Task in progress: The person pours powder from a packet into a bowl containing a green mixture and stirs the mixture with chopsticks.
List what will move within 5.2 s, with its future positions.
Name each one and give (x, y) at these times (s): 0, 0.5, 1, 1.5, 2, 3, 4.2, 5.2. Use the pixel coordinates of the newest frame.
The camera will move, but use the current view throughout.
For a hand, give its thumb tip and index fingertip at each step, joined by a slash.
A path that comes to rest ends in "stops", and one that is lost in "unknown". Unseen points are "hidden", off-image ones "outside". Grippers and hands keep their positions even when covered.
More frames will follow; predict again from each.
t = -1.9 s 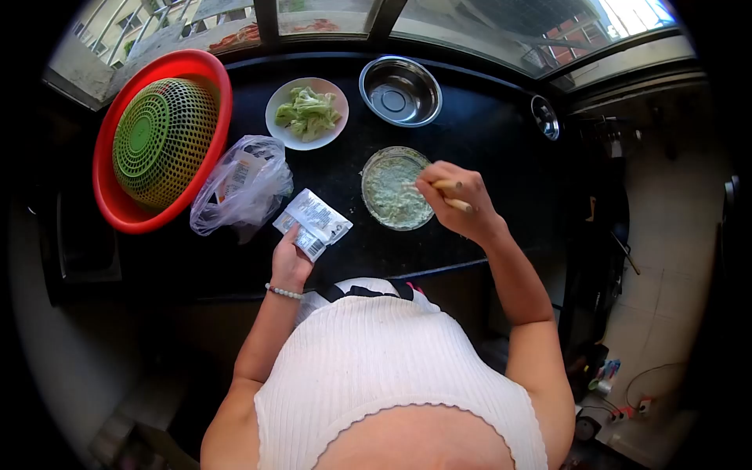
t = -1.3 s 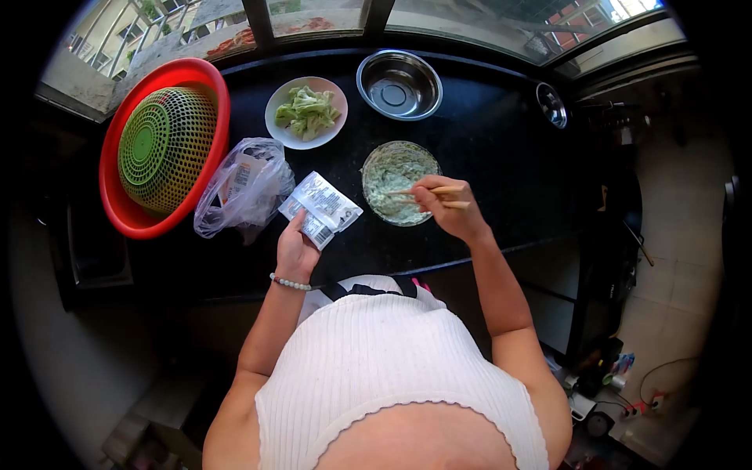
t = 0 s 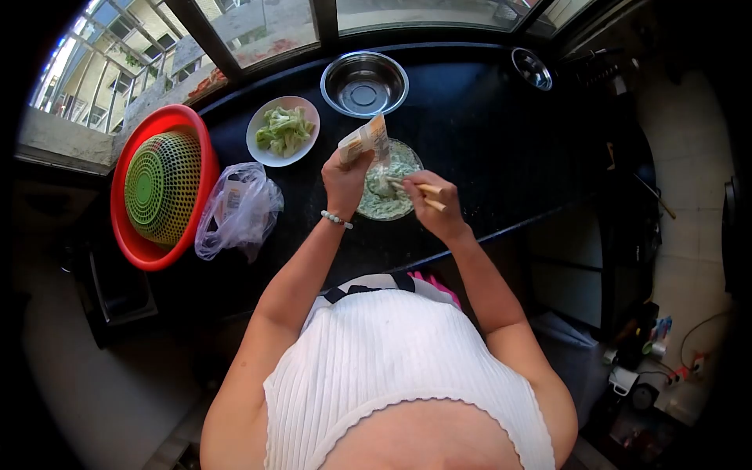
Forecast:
silver powder packet: (365, 140) (360, 137) (367, 137) (371, 135) (363, 131) (386, 144) (375, 147) (307, 215)
pair of wooden chopsticks: (418, 190) (422, 184) (406, 193) (394, 195) (412, 174) (405, 205) (421, 204) (418, 187)
left hand: (368, 149)/(367, 145) (362, 147)/(359, 143) (366, 149)/(362, 143) (373, 147)/(368, 141) (368, 141)/(366, 134) (385, 153)/(380, 145) (376, 157)/(376, 148) (290, 215)/(300, 206)
right hand: (404, 186)/(406, 186) (410, 181)/(411, 182) (394, 193)/(393, 190) (379, 188)/(380, 187) (401, 169)/(402, 167) (392, 197)/(394, 198) (405, 205)/(404, 205) (407, 177)/(409, 179)

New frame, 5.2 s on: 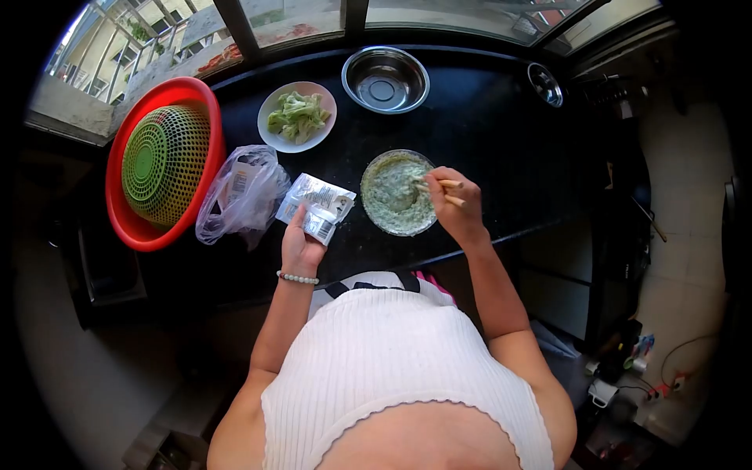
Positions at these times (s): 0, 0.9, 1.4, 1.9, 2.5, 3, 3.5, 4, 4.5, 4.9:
silver powder packet: (316, 206) (317, 211) (320, 217) (324, 217) (316, 219) (312, 227) (303, 230) (305, 232) (311, 227) (313, 224)
pair of wooden chopsticks: (438, 188) (480, 198) (415, 111) (478, 175) (454, 125) (325, 137) (398, 236) (416, 228) (433, 200) (456, 192)
left hand: (299, 204)/(309, 195) (299, 208)/(309, 200) (304, 214)/(313, 207) (310, 214)/(318, 206) (301, 217)/(310, 209) (296, 226)/(304, 217) (287, 228)/(293, 219) (291, 229)/(297, 220) (295, 225)/(302, 215) (298, 221)/(305, 212)
right hand: (429, 177)/(430, 179) (492, 175)/(484, 186) (403, 95)/(409, 107) (483, 152)/(479, 163) (451, 102)/(453, 113) (317, 147)/(326, 141) (380, 240)/(389, 236) (408, 223)/(410, 222) (423, 192)/(423, 194) (452, 186)/(447, 187)

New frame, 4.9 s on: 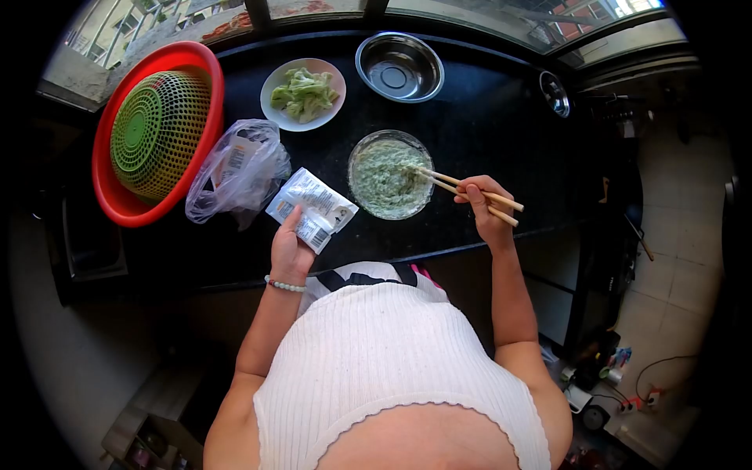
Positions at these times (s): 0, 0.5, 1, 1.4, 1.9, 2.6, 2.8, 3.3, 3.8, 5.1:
silver powder packet: (311, 209) (311, 208) (311, 206) (316, 205) (311, 203) (334, 165) (367, 139) (371, 132) (373, 133) (352, 138)
pair of wooden chopsticks: (468, 192) (474, 209) (482, 174) (483, 169) (470, 201) (453, 179) (445, 201) (431, 202) (425, 191) (449, 182)
left hand: (296, 205)/(303, 195) (296, 205)/(302, 194) (295, 203)/(302, 193) (300, 201)/(308, 192) (296, 198)/(303, 189) (339, 169)/(332, 157) (370, 146)/(370, 143) (378, 139)/(371, 135) (379, 140)/(373, 135) (344, 133)/(349, 131)
right hand: (465, 185)/(459, 185) (483, 203)/(473, 205) (496, 164)/(485, 168) (497, 158)/(485, 162) (476, 188)/(467, 192) (439, 173)/(438, 175) (434, 193)/(433, 194) (420, 190)/(419, 189) (413, 181)/(414, 180) (433, 176)/(432, 176)

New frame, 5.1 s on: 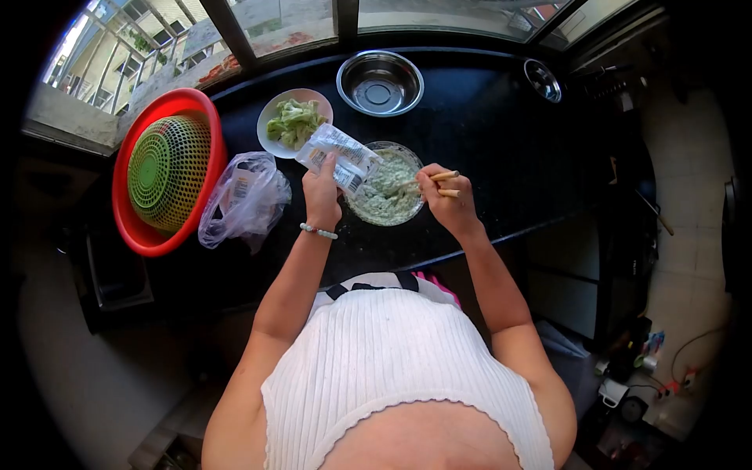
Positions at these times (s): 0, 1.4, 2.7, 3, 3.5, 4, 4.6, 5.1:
silver powder packet: (338, 157) (326, 175) (366, 152) (372, 150) (364, 160) (345, 160) (361, 152) (372, 150)
pair of wooden chopsticks: (431, 184) (408, 211) (421, 229) (421, 230) (428, 227) (420, 206) (420, 205) (407, 205)
left hand: (329, 154)/(335, 151) (313, 171)/(315, 164) (373, 174)/(369, 162) (376, 170)/(372, 158) (362, 179)/(358, 170) (353, 177)/(350, 168) (369, 174)/(359, 153) (370, 168)/(365, 160)
right hand: (415, 181)/(415, 182) (398, 208)/(397, 205) (412, 223)/(411, 221) (412, 224)/(413, 221) (418, 218)/(419, 216) (407, 197)/(404, 198) (406, 200)/(407, 200) (395, 197)/(395, 196)

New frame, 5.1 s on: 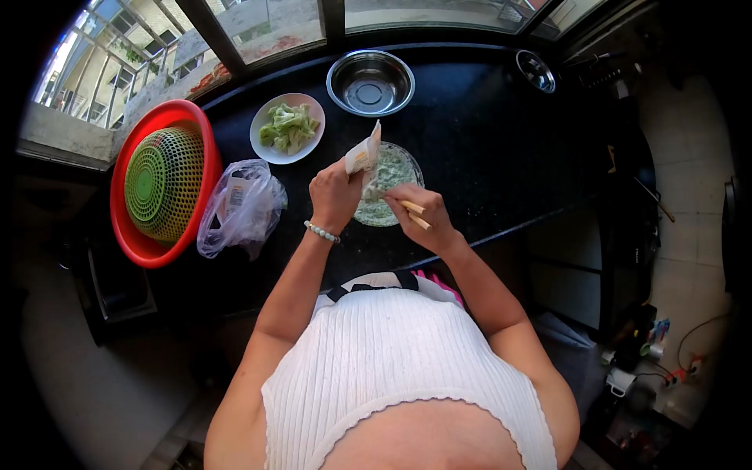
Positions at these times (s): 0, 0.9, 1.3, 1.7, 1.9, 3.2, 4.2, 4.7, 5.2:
silver powder packet: (364, 152) (364, 146) (337, 154) (329, 167) (324, 174) (295, 197) (305, 194) (311, 183) (361, 152)
pair of wooden chopsticks: (402, 206) (400, 203) (419, 193) (423, 189) (402, 219) (353, 242) (407, 196) (404, 173) (424, 195)
left hand: (363, 170)/(358, 162) (364, 162)/(358, 156) (335, 154)/(344, 163) (324, 164)/(332, 163) (317, 170)/(325, 169) (288, 198)/(294, 193) (299, 195)/(308, 191) (312, 186)/(317, 181) (362, 168)/(357, 161)
right hand: (389, 198)/(389, 197) (392, 194)/(392, 192) (405, 193)/(405, 192) (412, 183)/(412, 182) (389, 206)/(389, 206) (349, 245)/(351, 240) (397, 183)/(395, 186) (393, 166)/(391, 167) (413, 191)/(413, 190)

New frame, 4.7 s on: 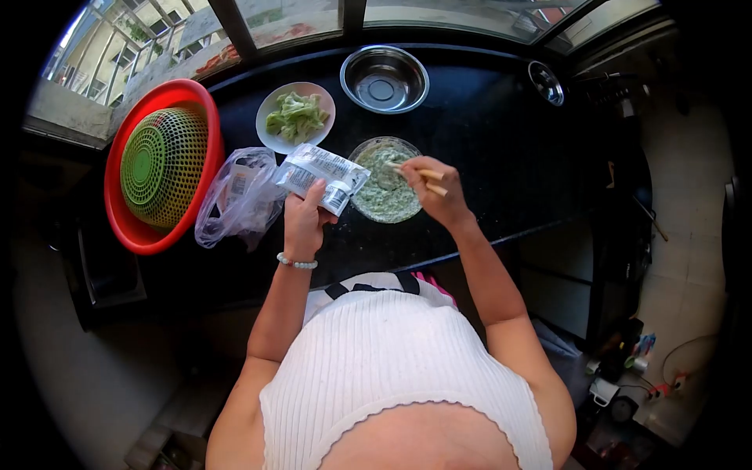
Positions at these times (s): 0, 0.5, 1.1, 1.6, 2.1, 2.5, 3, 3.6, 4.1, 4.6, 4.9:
silver powder packet: (321, 177) (375, 149) (373, 150) (363, 146) (324, 175) (306, 192) (313, 196) (334, 175) (393, 150) stops
pair of wooden chopsticks: (418, 175) (436, 199) (439, 196) (409, 207) (415, 188) (401, 225) (413, 197) (424, 196) (440, 207) (422, 218) (417, 214)
left hand: (323, 180)/(327, 175) (375, 166)/(370, 158) (374, 165)/(369, 159) (367, 159)/(363, 152) (324, 170)/(325, 165) (302, 194)/(305, 187) (313, 197)/(316, 191) (342, 182)/(344, 177) (389, 165)/(385, 161) (388, 165)/(384, 161) (384, 162)/(378, 156)
right hand: (407, 167)/(405, 167) (425, 193)/(425, 192) (422, 191)/(422, 190) (398, 202)/(398, 201) (417, 177)/(416, 177) (392, 215)/(391, 213) (403, 189)/(402, 187) (415, 187)/(414, 187) (427, 199)/(428, 198) (410, 206)/(410, 204) (407, 204)/(407, 204)

